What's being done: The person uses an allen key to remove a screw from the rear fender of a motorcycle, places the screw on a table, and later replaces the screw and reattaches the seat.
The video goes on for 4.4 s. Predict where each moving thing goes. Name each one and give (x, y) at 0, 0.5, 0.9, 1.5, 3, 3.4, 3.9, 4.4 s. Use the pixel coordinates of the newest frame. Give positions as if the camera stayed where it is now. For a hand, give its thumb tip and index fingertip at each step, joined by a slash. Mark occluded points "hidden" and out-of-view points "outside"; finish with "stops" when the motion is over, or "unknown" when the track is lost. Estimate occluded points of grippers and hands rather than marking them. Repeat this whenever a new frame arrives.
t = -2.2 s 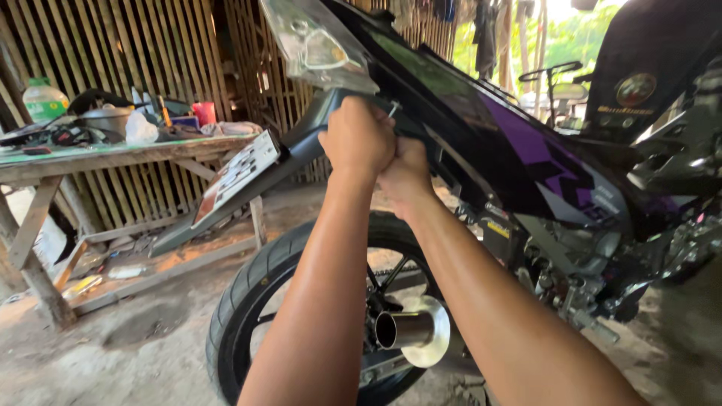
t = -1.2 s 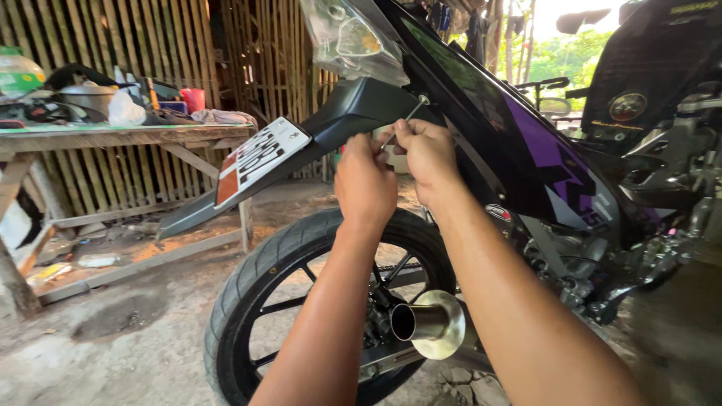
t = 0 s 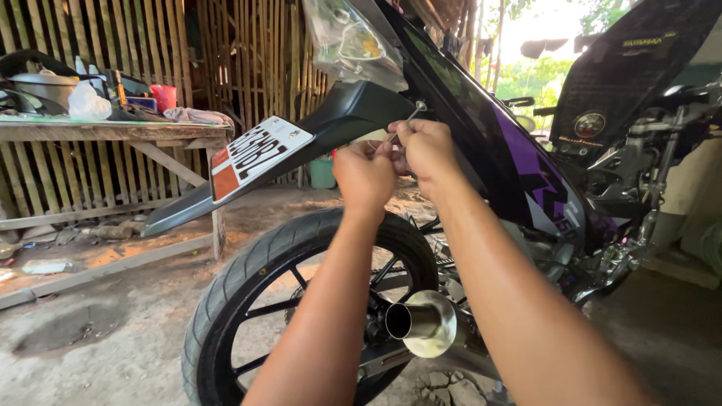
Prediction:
silver allen key: (403, 125) (404, 126) (404, 128) (405, 133) (403, 155) (402, 148) (410, 160) (397, 183)
silver screw: (420, 106) (419, 107) (422, 107) (424, 106) (423, 127) (420, 121) (432, 132) hidden
left hand: (389, 143)/(391, 147) (382, 146)/(397, 157) (382, 141)/(397, 143) (398, 154)/(396, 165) (397, 180)/(406, 182) (394, 174)/(401, 177) (397, 182)/(404, 180) (403, 218)/(403, 226)
right hand: (401, 124)/(390, 131) (399, 122)/(390, 132) (403, 122)/(394, 132) (410, 119)/(399, 132) (403, 145)/(405, 156) (400, 141)/(401, 150) (404, 143)/(401, 155) (391, 181)/(393, 189)

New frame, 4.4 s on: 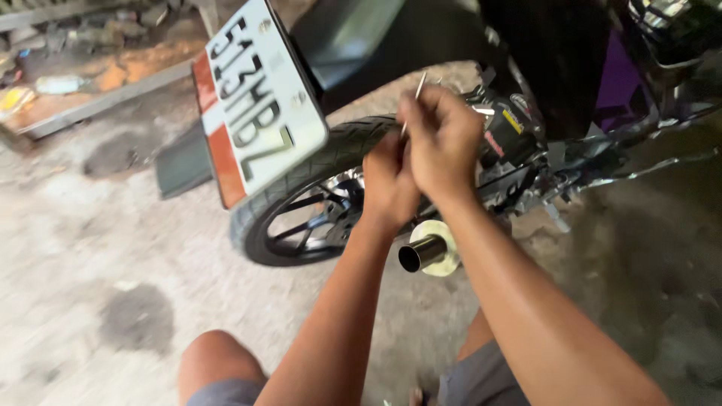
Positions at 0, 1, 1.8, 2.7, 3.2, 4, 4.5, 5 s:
silver allen key: (413, 104) outside outside (78, 182) (81, 80) outside outside outside
left hand: (416, 145)/(415, 148) outside/(217, 394) outside outside outside outside outside outside
right hand: (405, 103)/(407, 111) (269, 395)/(268, 395) outside (60, 167)/(84, 179) (65, 69)/(76, 80) outside outside outside

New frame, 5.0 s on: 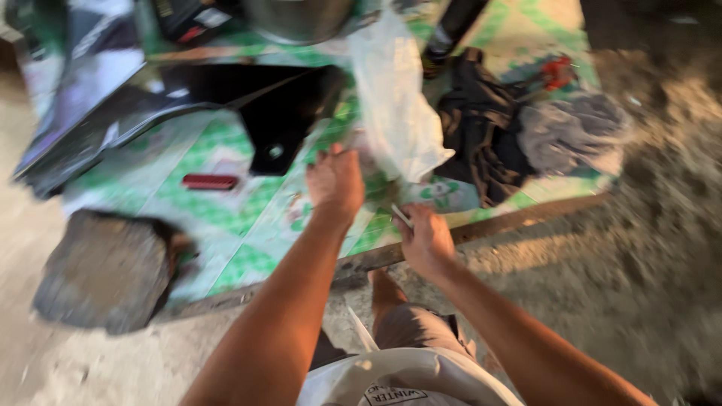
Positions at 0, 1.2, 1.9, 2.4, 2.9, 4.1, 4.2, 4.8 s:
silver allen key: (403, 218) (458, 190) (475, 204) (487, 221) (491, 214) (476, 179) (486, 179) (579, 189)
silver screw: hidden (422, 192) (439, 202) (462, 214) (466, 207) (445, 176) (454, 174) hidden
silver screw: hidden (362, 185) (384, 187) (357, 179) hidden hidden hidden hidden
silver screw: hidden hidden hidden hidden hidden (417, 164) (436, 160) (526, 177)
left hand: (350, 168)/(352, 166) (339, 171)/(364, 180) (360, 166)/(389, 199) (408, 184)/(398, 185) (357, 189)/(357, 177) (420, 165)/(422, 165) (437, 164)/(439, 160) (523, 181)/(527, 183)
right hand: (397, 219)/(401, 212) (432, 196)/(423, 189) (450, 204)/(433, 211) (469, 216)/(457, 226) (472, 208)/(461, 219) (455, 180)/(447, 183) (462, 177)/(456, 176) (558, 202)/(559, 179)

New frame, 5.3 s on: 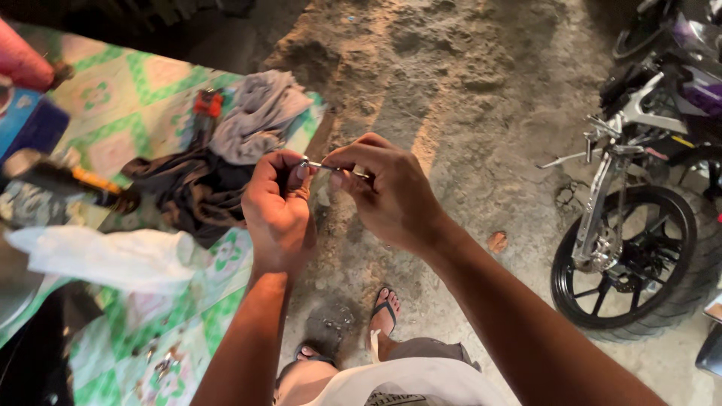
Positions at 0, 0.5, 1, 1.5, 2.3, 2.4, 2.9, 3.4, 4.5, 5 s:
silver allen key: (333, 168) (397, 140) (457, 95) (506, 71) (596, 159) (604, 155) (607, 174) (610, 190) (562, 188) (555, 187)
silver screw: (306, 162) (373, 134) (442, 91) (493, 71) (616, 138) (628, 130) hidden hidden (574, 182) (568, 181)
left hand: (302, 167)/(303, 161) (366, 139)/(372, 133) (434, 85)/(440, 81) (489, 63)/(490, 71) (622, 142)/(603, 149) (638, 134)/(618, 141) (663, 163)/(649, 172) (632, 187)/(614, 186) (568, 185)/(567, 190) (561, 185)/(561, 191)
right hand: (337, 176)/(329, 164) (402, 151)/(395, 137) (478, 111)/(463, 99) (506, 78)/(509, 74) (592, 164)/(588, 164) (600, 158)/(595, 159) (627, 176)/(624, 177) (604, 189)/(599, 195) (559, 188)/(556, 191) (550, 186)/(550, 188)

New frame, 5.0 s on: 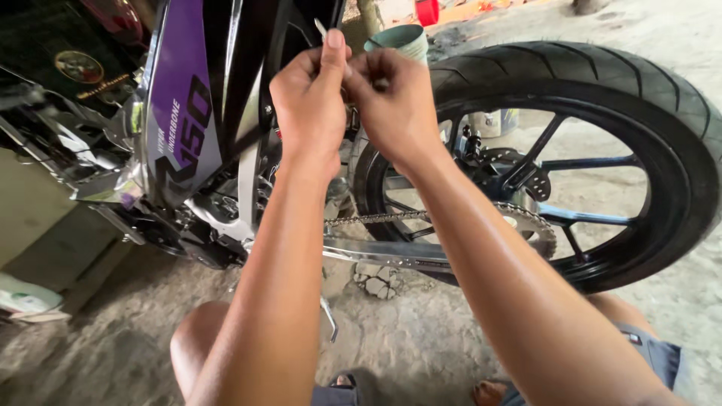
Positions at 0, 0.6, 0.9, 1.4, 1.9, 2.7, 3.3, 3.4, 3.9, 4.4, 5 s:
silver allen key: (342, 59) (332, 15) (321, 24) (322, 29) (324, 35) (317, 10) (328, 28) (335, 27) (333, 33) (330, 25) (332, 35)
silver screw: (319, 25) outside (304, 7) (295, 2) outside outside outside outside outside outside outside
left hand: (334, 34)/(350, 55) (327, 13)/(337, 12) (313, 15)/(324, 18) (312, 4)/(319, 21) outside/(309, 6) (313, 1)/outside outside/(321, 2) outside/(321, 3) outside/(313, 7) outside/(308, 4) outside/(327, 12)
right hand: (340, 64)/(347, 76) (341, 26)/(344, 41) (329, 28)/(340, 37) (339, 21)/(339, 35) (336, 41)/(347, 44) (346, 26)/(357, 30) (360, 35)/(362, 51) (365, 19)/(365, 49) (370, 22)/(368, 70) (366, 49)/(374, 62) (348, 74)/(362, 56)

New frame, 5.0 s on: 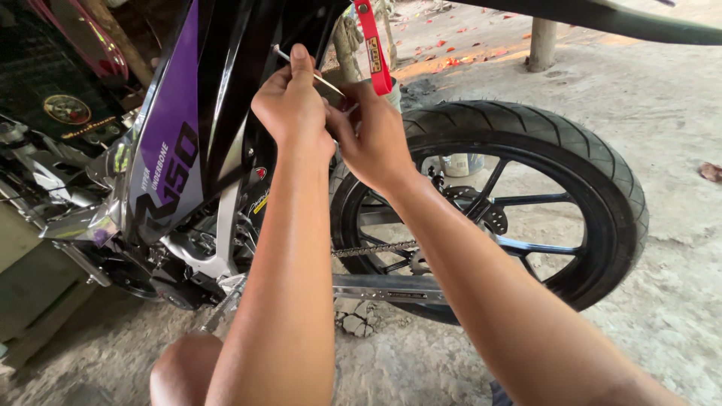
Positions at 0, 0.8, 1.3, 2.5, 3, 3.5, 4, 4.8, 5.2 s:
silver allen key: (319, 79) (318, 83) (319, 77) (332, 88) (348, 105) (386, 104) (435, 102) outside outside
silver screw: (276, 48) (277, 48) (279, 47) (291, 56) hidden hidden hidden hidden hidden
left hand: (298, 42)/(316, 64) (295, 41)/(311, 69) (298, 40)/(314, 68) (312, 48)/(324, 75) (320, 67)/(337, 90) (348, 100)/(356, 134) (370, 81)/(383, 99) outside outside
right hand: (331, 106)/(342, 95) (338, 105)/(362, 91) (345, 99)/(358, 84) (364, 102)/(366, 110) (374, 99)/(368, 123) (394, 121)/(383, 145) (491, 72)/(464, 100) unknown

